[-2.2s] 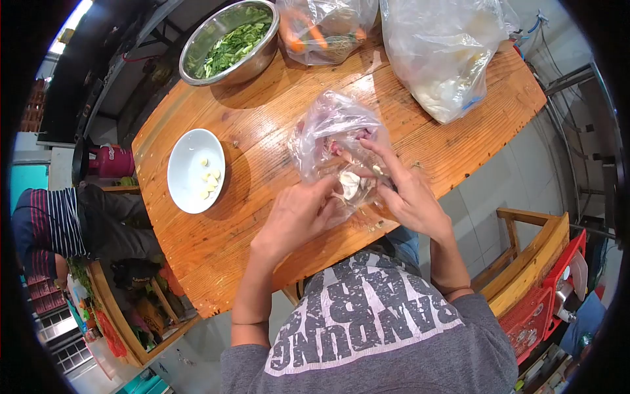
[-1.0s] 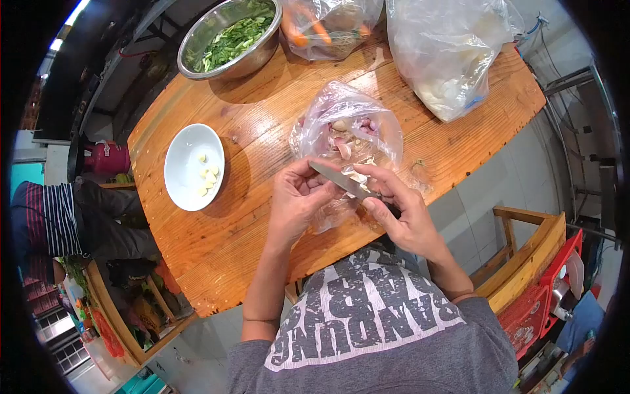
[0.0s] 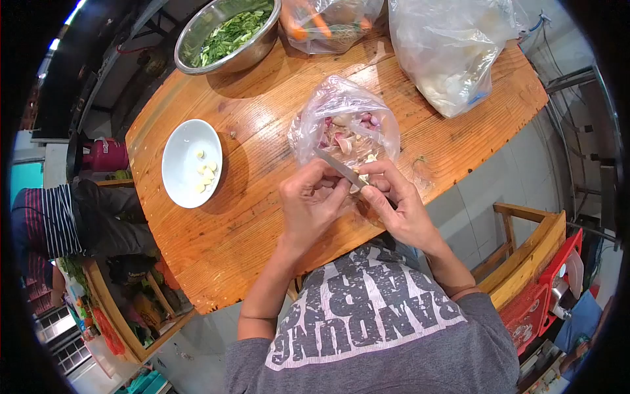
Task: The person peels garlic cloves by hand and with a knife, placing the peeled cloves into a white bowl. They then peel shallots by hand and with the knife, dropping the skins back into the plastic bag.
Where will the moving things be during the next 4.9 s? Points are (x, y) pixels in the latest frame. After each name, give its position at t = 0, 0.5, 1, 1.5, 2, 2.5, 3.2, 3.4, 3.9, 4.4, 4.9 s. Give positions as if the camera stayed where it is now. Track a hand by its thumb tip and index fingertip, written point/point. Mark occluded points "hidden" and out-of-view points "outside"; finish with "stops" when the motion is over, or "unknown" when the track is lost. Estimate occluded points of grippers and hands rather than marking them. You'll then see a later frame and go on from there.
black-handled knife: (355, 179) (365, 177) (367, 183) (368, 189) (366, 186) (366, 191) (366, 186) (363, 184) (365, 184) (363, 182) (390, 163)
small garlic clove: (352, 185) (356, 183) (355, 185) (353, 187) (352, 185) (346, 174) (348, 172) (345, 172) (349, 173) (348, 177) (332, 180)
left hand: (346, 178)/(345, 173) (355, 178)/(348, 170) (348, 187)/(347, 176) (344, 188)/(351, 176) (348, 196)/(350, 174) (344, 184)/(338, 159) (343, 180)/(342, 159) (342, 175)/(341, 158) (340, 175)/(342, 163) (348, 178)/(341, 162) (330, 183)/(334, 166)
right hand: (364, 190)/(359, 173) (378, 180)/(368, 176) (380, 179)/(365, 181) (380, 182)/(365, 186) (378, 180)/(363, 182) (374, 186)/(354, 168) (374, 180)/(352, 166) (371, 182)/(351, 164) (374, 180)/(353, 167) (370, 182)/(353, 170) (373, 184)/(359, 164)

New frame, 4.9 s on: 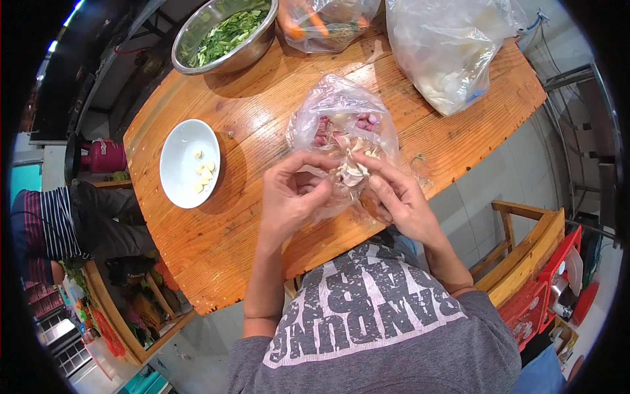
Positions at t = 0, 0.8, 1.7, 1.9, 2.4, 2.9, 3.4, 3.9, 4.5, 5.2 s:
black-handled knife: (387, 161) (429, 130) (371, 106) (370, 98) (382, 93) (400, 157) (381, 145) (376, 148) (353, 183) (345, 185)
clear plastic bag of shallots and garlic: (344, 138) (344, 138) (343, 131) (341, 123) (347, 122) (346, 132) stops
small garlic clove: (330, 178) (191, 164) hidden hidden hidden hidden hidden hidden hidden hidden
plump garlic clove: hidden hidden hidden hidden hidden hidden (336, 149) (334, 166) (327, 173) (333, 170)
left hand: (328, 182)/(331, 164) (188, 166)/(184, 158) (319, 137)/(322, 117) (311, 125)/(321, 106) (338, 131)/(337, 120) (326, 133)/(322, 123) (338, 158)/(328, 141) (338, 170)/(333, 158) (330, 181)/(324, 164) (332, 181)/(325, 167)
right hand: (370, 182)/(356, 163) (391, 146)/(409, 127) (371, 121)/(373, 86) (376, 117)/(368, 78) (382, 111)/(382, 78) (383, 165)/(380, 135) (378, 162)/(371, 146) (389, 151)/(371, 133) (356, 190)/(348, 155) (355, 196)/(345, 163)

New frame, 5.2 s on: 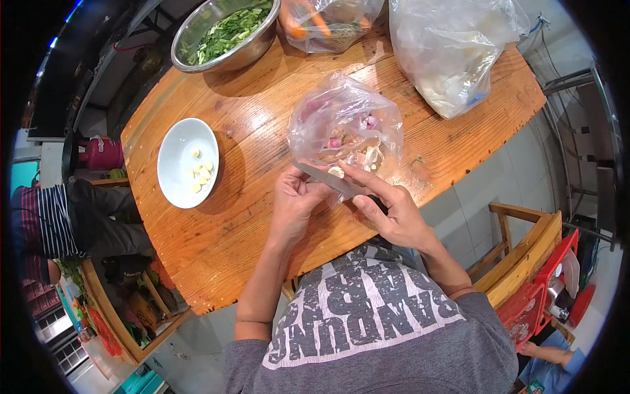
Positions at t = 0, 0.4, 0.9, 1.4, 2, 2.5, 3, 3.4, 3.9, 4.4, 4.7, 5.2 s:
black-handled knife: (346, 188) (348, 187) (348, 180) (356, 173) (360, 180) (356, 178) (356, 172) (358, 176) (383, 170) (366, 224) (364, 216) (395, 156)
plump garlic clove: (335, 172) (341, 173) (347, 177) (343, 178) (343, 183) (340, 169) (339, 171) (337, 168) (325, 173) (179, 177) (188, 177) (190, 185)
left hand: (333, 183)/(327, 169) (339, 186)/(334, 169) (344, 183)/(336, 175) (343, 185)/(338, 171) (337, 189)/(338, 169) (337, 179)/(335, 156) (334, 178)/(332, 157) (337, 177)/(328, 156) (321, 179)/(322, 161) (180, 180)/(173, 170) (188, 185)/(183, 172) (304, 174)/(314, 157)
right hand: (357, 199)/(346, 166) (358, 200)/(351, 172) (360, 190)/(351, 175) (370, 179)/(357, 176) (377, 176)/(365, 187) (371, 178)/(348, 160) (371, 178)/(348, 160) (367, 184)/(346, 162) (379, 172)/(370, 147) (375, 226)/(362, 203) (372, 219)/(362, 198) (387, 169)/(380, 155)

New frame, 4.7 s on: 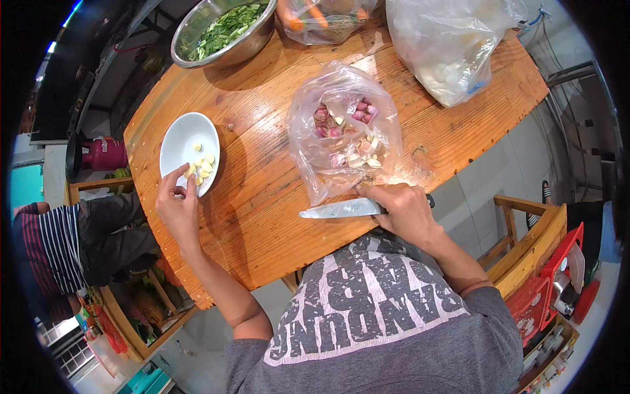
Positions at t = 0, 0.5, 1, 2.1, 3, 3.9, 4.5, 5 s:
black-handled knife: (366, 206) (395, 143) (376, 96) (386, 106) (346, 183) (347, 178) (360, 170) (358, 170)
left hand: (190, 178)/(184, 166) (302, 162)/(312, 145) (332, 121)/(340, 101) (341, 111)/(344, 99) (332, 171)/(332, 157) (332, 173)/(330, 155) (341, 175)/(337, 159) (338, 181)/(339, 162)
right hand: (375, 210)/(364, 188) (387, 156)/(379, 143) (384, 120)/(377, 75) (384, 130)/(382, 78) (357, 194)/(350, 162) (356, 187)/(344, 165) (372, 168)/(359, 169) (372, 166)/(358, 172)

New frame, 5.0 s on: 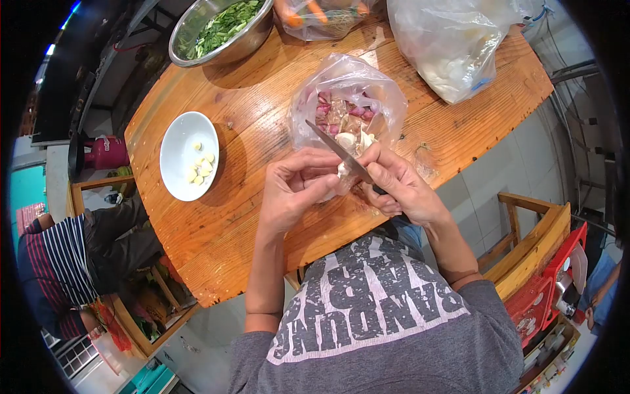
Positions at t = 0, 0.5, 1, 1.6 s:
pale garlic clove: (344, 170) (338, 171) (330, 155) (334, 160)
left hand: (338, 180)/(338, 161) (337, 183)/(335, 165) (329, 166)/(320, 146) (334, 166)/(325, 151)
right hand: (372, 165)/(358, 171) (376, 156)/(356, 157) (365, 171)/(338, 148) (370, 173)/(342, 158)

